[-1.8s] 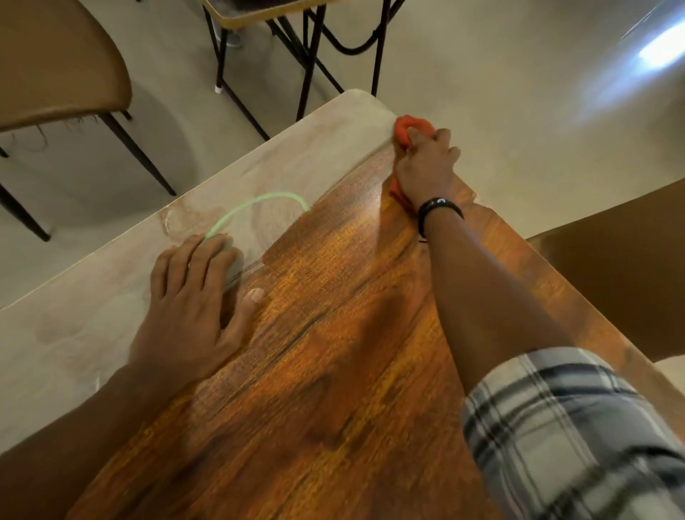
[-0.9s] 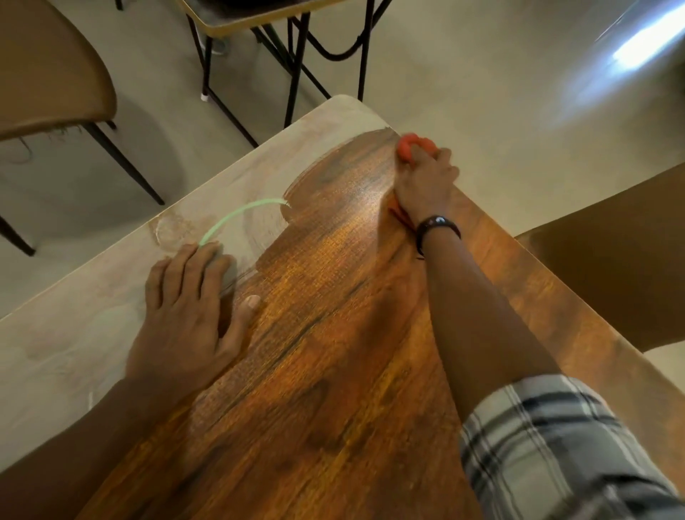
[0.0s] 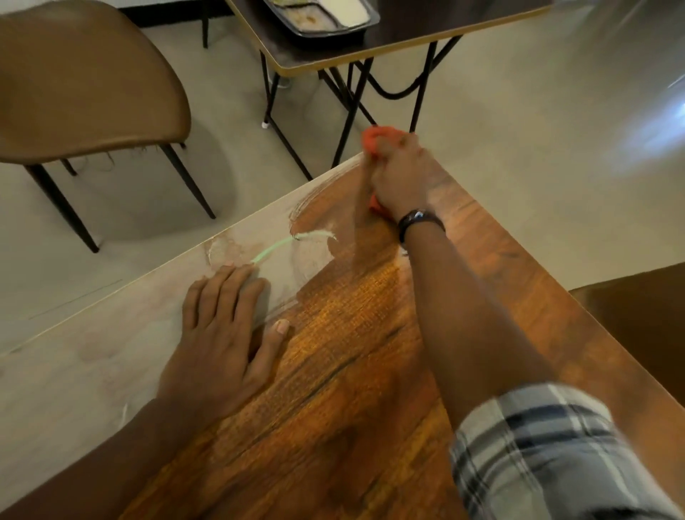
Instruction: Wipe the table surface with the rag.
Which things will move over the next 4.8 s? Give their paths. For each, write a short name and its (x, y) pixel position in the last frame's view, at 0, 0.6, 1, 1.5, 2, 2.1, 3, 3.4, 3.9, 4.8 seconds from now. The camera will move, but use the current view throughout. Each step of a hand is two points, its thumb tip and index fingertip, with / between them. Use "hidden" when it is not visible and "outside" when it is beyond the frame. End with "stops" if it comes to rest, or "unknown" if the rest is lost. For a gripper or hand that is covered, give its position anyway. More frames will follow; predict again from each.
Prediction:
red rag: (383, 152) (382, 208) (306, 322) (140, 376) (276, 299) (217, 342) (190, 297) (53, 359) (330, 188) (303, 194)
left hand: (280, 323)/(260, 286) (286, 328)/(258, 272) (269, 336)/(251, 280) outside outside outside outside outside outside outside
right hand: (385, 165)/(367, 143) (378, 216)/(370, 192) (320, 350)/(296, 310) (125, 416)/(115, 361) (274, 312)/(265, 275) (212, 370)/(202, 322) (190, 311)/(183, 275) (29, 399)/(35, 348) (323, 182)/(330, 167) (291, 191)/(302, 172)

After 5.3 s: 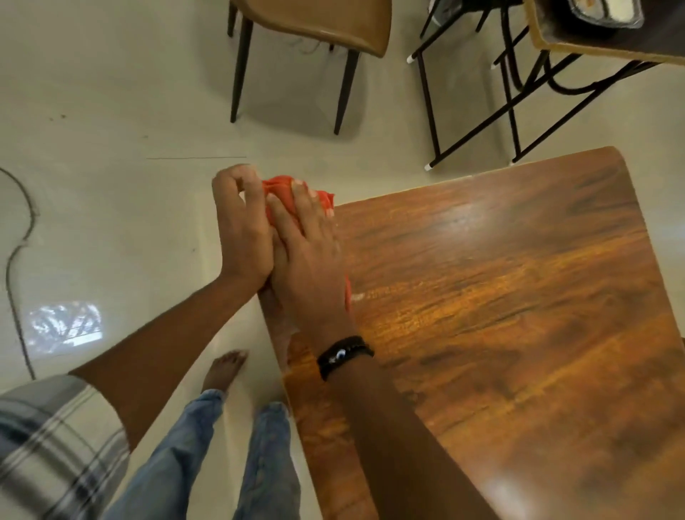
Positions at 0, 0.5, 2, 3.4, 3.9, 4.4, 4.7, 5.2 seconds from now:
red rag: (298, 210) (391, 318) (380, 431) outside outside outside outside outside
left hand: (250, 172)/(262, 179) (227, 221)/(273, 234) (401, 448)/(390, 381) outside outside outside outside outside
right hand: (274, 234)/(278, 196) (379, 325)/(397, 293) (323, 446)/(389, 416) outside outside outside outside outside

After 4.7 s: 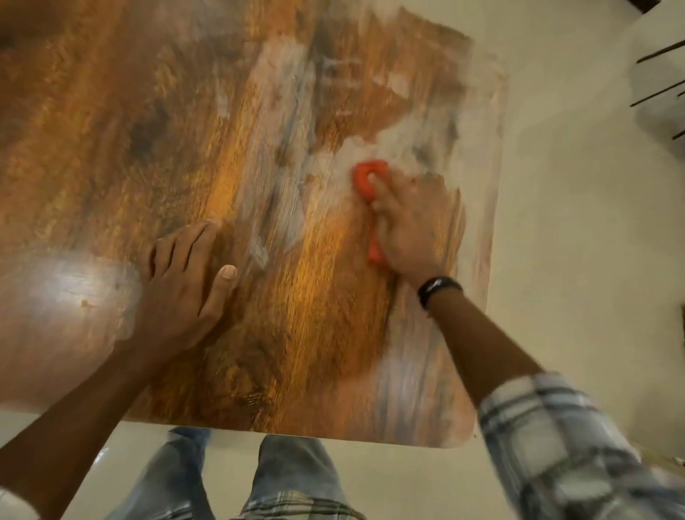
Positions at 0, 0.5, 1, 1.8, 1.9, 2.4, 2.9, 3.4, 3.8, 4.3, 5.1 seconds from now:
red rag: (374, 193) (247, 261) (233, 225) (420, 126) (417, 135) (472, 218) (463, 330) (486, 67) (422, 137) (442, 157) outside
left hand: (224, 262)/(212, 224) (217, 256)/(198, 218) (217, 255)/(195, 213) (239, 265)/(217, 226) (248, 265)/(215, 229) (349, 243)/(334, 202) (367, 211)/(337, 191) (385, 79)/(363, 47) (385, 79)/(361, 52) (386, 76)/(366, 51) (284, 38)/(264, 19)
right hand: (382, 209)/(375, 174) (256, 280)/(229, 249) (240, 244)/(210, 217) (419, 126)/(418, 101) (414, 133)/(414, 110) (472, 222)/(476, 199) (458, 336)/(468, 311) (487, 69)/(488, 53) (415, 151)/(410, 121) (435, 170)/(435, 138) outside

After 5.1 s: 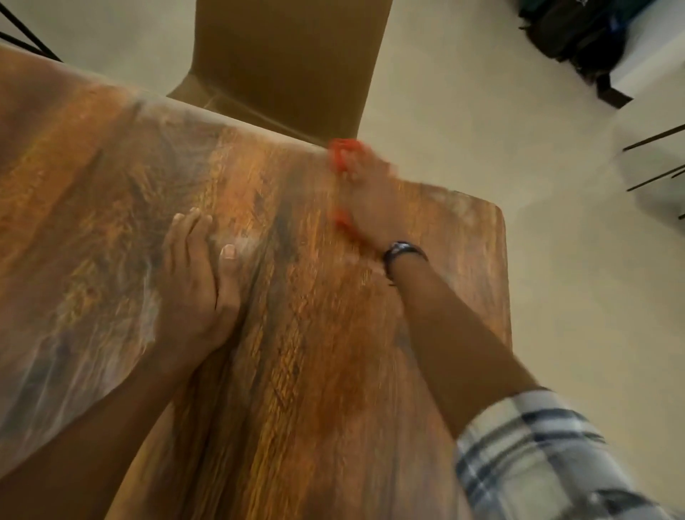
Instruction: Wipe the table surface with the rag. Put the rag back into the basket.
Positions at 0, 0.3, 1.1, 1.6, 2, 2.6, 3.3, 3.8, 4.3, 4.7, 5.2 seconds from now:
red rag: (351, 172) (464, 210) (199, 166) (256, 235) outside outside outside hidden hidden hidden hidden
left hand: (224, 249)/(207, 219) (239, 248)/(224, 220) (88, 259)/(112, 229) outside/(18, 414) outside outside unknown
right hand: (347, 177)/(340, 155) (458, 209)/(460, 188) (192, 171)/(188, 142) (248, 240)/(253, 208) outside outside outside unknown

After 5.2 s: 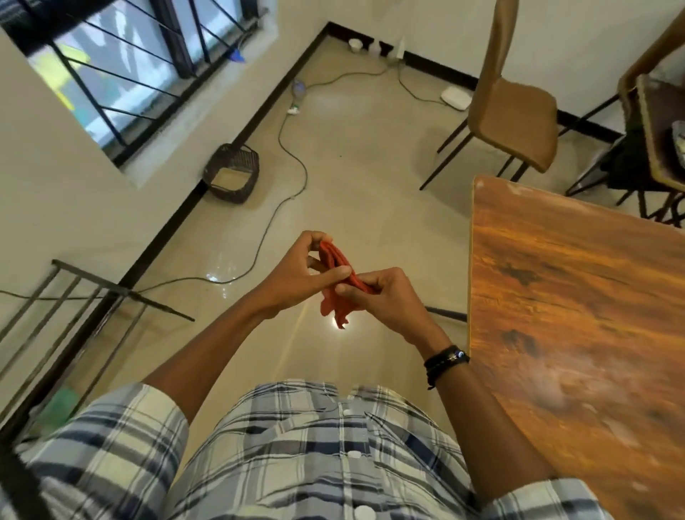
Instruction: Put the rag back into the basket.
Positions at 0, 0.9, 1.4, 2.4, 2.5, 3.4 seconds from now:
red rag: (339, 283) (305, 321) (248, 341) (180, 350) (166, 352) outside
left hand: (348, 269)/(332, 240) (244, 317)/(257, 293) (177, 344)/(188, 334) (102, 360)/(110, 355) (82, 369)/(85, 371) outside
right hand: (340, 285)/(333, 290) (347, 294)/(332, 297) (298, 299)/(293, 303) (224, 302)/(218, 292) (210, 302)/(205, 293) outside

